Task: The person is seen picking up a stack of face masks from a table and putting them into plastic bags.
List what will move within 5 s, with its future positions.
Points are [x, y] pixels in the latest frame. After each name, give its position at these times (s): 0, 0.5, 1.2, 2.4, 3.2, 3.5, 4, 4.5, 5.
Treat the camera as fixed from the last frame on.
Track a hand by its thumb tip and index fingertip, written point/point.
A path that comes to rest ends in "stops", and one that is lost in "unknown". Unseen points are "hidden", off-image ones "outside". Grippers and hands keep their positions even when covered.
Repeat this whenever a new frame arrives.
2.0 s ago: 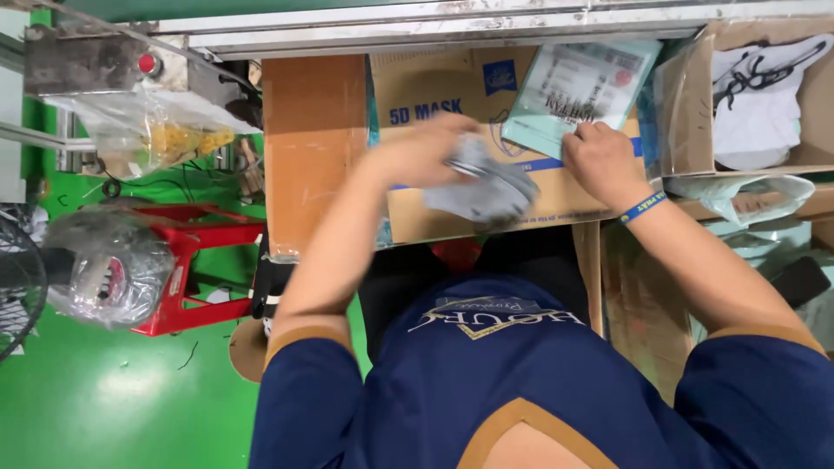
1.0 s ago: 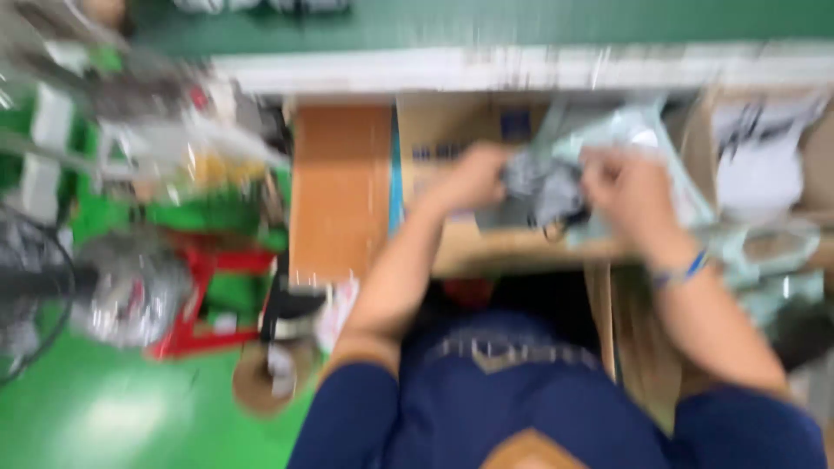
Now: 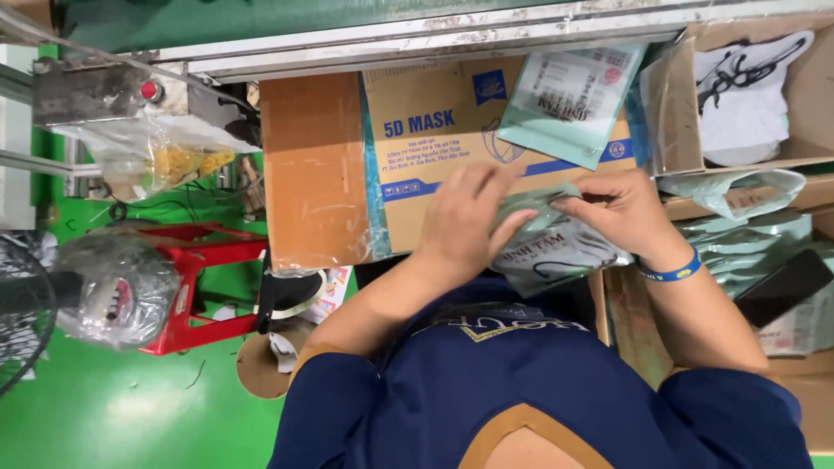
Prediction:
stack of grey face masks: [558, 250] [566, 255] [581, 254] hidden hidden hidden hidden hidden hidden
mint green printed plastic bag: [555, 241] [565, 245] [579, 245] hidden hidden hidden hidden hidden hidden
stack of grey face masks: hidden hidden hidden outside [517, 138] [523, 176] [494, 186] [503, 201] [548, 149]
left hand: [529, 219]/[517, 184] [515, 227]/[507, 219] [535, 227]/[518, 217] outside [524, 143]/[507, 93] [515, 193]/[514, 130] [490, 210]/[484, 146] [497, 201]/[493, 159] [506, 203]/[499, 136]
right hand: [563, 210]/[560, 206] [589, 218]/[585, 212] [618, 216]/[613, 207] [603, 174]/[593, 145] [521, 178]/[530, 148] [532, 187]/[530, 162] [504, 195]/[511, 162] [515, 201]/[509, 166] [525, 191]/[525, 156]

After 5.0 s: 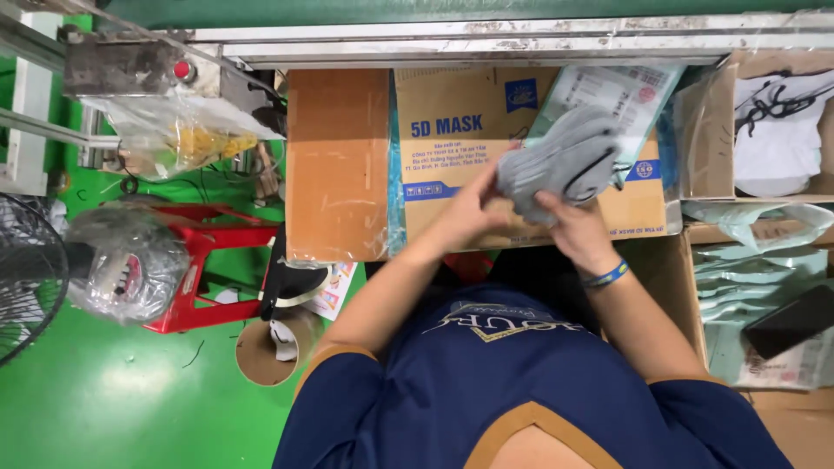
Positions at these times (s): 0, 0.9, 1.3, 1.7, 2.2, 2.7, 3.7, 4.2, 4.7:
stack of grey face masks: [563, 162] [522, 206] [536, 230] [535, 179] [580, 189] [562, 263] hidden hidden hidden
mint green printed plastic bag: [612, 104] [598, 107] [597, 112] [584, 147] [568, 193] [560, 256] hidden hidden hidden
left hand: [518, 213]/[516, 146] [509, 205]/[527, 167] [536, 230]/[547, 207] [516, 172]/[526, 154] [550, 202]/[560, 192] [546, 239]/[544, 203] [510, 154]/[516, 130] [477, 160]/[477, 117] outside
right hand: [536, 201]/[538, 165] [574, 170]/[581, 169] [579, 137]/[569, 121] [586, 155]/[574, 144] [529, 237]/[526, 199] [571, 233]/[565, 215] outside [603, 191]/[591, 173] [599, 199]/[587, 182]

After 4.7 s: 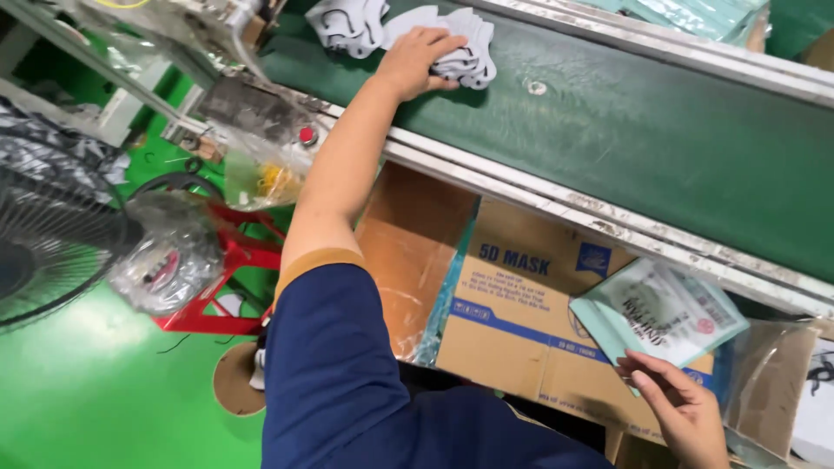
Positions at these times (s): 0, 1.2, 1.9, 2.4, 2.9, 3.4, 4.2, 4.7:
stack of grey face masks: [446, 47] [567, 325] [570, 323] [605, 336] [571, 353] [589, 374] [632, 334] [620, 430]
mint green printed plastic bag: [655, 319] [655, 319] [655, 319] [655, 319] [675, 291] [685, 306] [632, 345] [634, 431]
left hand: [448, 86]/[461, 33] [548, 329]/[562, 293] [554, 321]/[566, 299] [577, 361]/[582, 322] [561, 348]/[593, 306] [586, 368]/[600, 333] [580, 329]/[597, 324] [593, 393]/[596, 360]
right hand: [641, 376]/[634, 353] [582, 358]/[599, 317] [561, 352]/[574, 314] [574, 360]/[589, 328] [625, 322]/[631, 324] [652, 299]/[641, 285] [571, 371]/[586, 330] [629, 398]/[629, 385]

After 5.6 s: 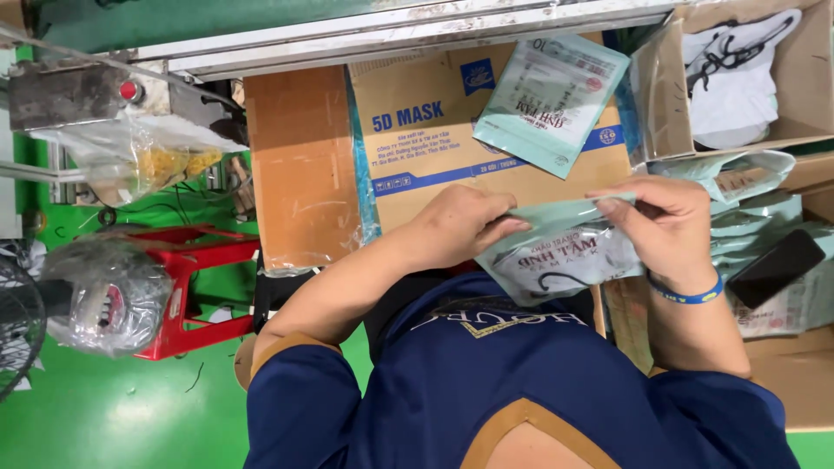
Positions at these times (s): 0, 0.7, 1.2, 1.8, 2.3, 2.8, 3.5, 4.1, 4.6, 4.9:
stack of grey face masks: [563, 261] [729, 68] hidden hidden hidden hidden hidden hidden hidden hidden
mint green printed plastic bag: [560, 249] [762, 6] hidden hidden hidden hidden hidden hidden hidden hidden
stack of grey face masks: hidden outside outside outside [501, 135] [460, 194] [475, 198] [500, 186] [446, 213] [526, 213]
mint green printed plastic bag: [551, 100] [551, 100] [551, 100] [551, 100] [551, 100] [551, 100] [551, 100] [551, 100] [567, 102] [569, 100]
left hand: [524, 233]/[500, 222] [460, 159]/[465, 147] [377, 72]/[356, 6] outside [491, 184]/[447, 113] [457, 213]/[439, 143] [468, 205]/[465, 160] [478, 197]/[473, 170] [445, 225]/[451, 204] [517, 217]/[533, 150]
right hand: [607, 203]/[603, 194] [808, 85]/[808, 74] [644, 135]/[640, 100] [519, 109]/[513, 98] [521, 176]/[522, 146] [489, 231]/[489, 166] [495, 216]/[489, 186] [498, 205]/[497, 171] [550, 171]/[551, 161] [548, 154]/[552, 148]

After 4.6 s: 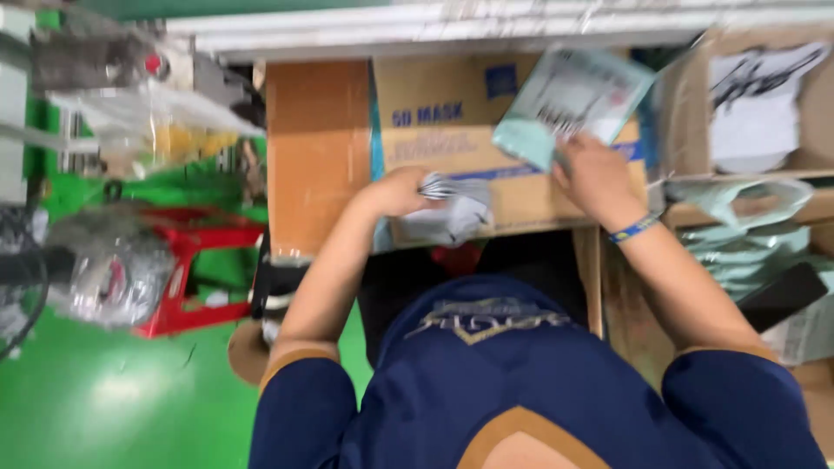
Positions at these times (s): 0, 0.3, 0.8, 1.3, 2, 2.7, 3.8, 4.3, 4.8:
stack of grey face masks: [450, 208] [527, 213] [538, 215] [506, 159] [559, 239] [546, 254] [570, 255] [622, 155] hidden
mint green printed plastic bag: [573, 107] [576, 105] [572, 109] [611, 124] [544, 239] [544, 244] [590, 248] [622, 124] hidden
left hand: [448, 220]/[455, 200] [518, 216]/[537, 151] [535, 217]/[542, 195] [512, 156]/[511, 143] [540, 240]/[552, 221] [535, 230]/[532, 212] [543, 247]/[536, 238] [471, 159]/[479, 134] [382, 93]/[366, 13]
right hand: [553, 174]/[555, 163] [552, 157]/[557, 151] [565, 114]/[550, 109] [537, 158]/[538, 122] [532, 227]/[543, 167] [566, 222]/[561, 215] [602, 237]/[591, 227] [678, 165]/[672, 143] [704, 129]/[701, 100]

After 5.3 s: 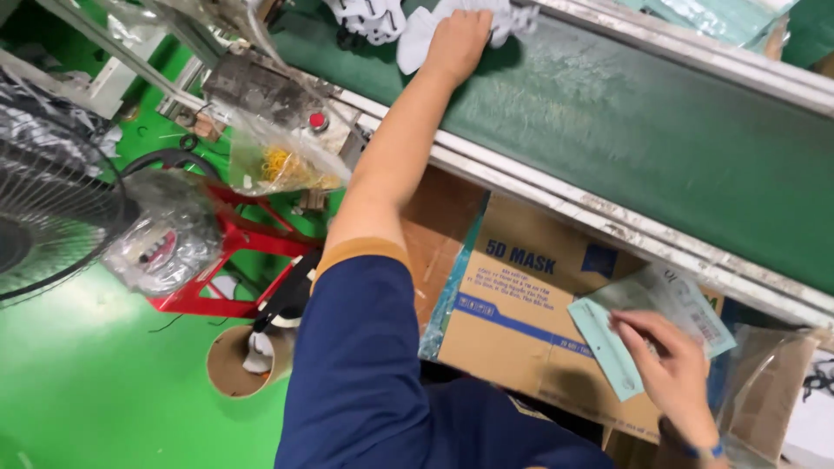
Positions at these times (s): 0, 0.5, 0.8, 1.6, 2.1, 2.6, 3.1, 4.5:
stack of grey face masks: [467, 26] [637, 271] [614, 318] [549, 325] [558, 350] [607, 370] [560, 358] [640, 330]
mint green printed plastic bag: [649, 326] [649, 326] [649, 326] [649, 326] [649, 326] [649, 326] [671, 303] [687, 341]
left hand: [483, 28]/[483, 17] [622, 308]/[611, 252] [586, 345]/[579, 234] [529, 332]/[545, 287] [537, 345]/[555, 304] [540, 410]/[572, 313] [538, 354]/[576, 311] [592, 330]/[601, 317]
right hand: [628, 329]/[622, 315] [541, 338]/[610, 294] [608, 346]/[630, 325] [541, 350]/[553, 328] [559, 377]/[570, 324] [550, 374]/[567, 339] [613, 338]/[624, 333] [617, 353]/[640, 321]

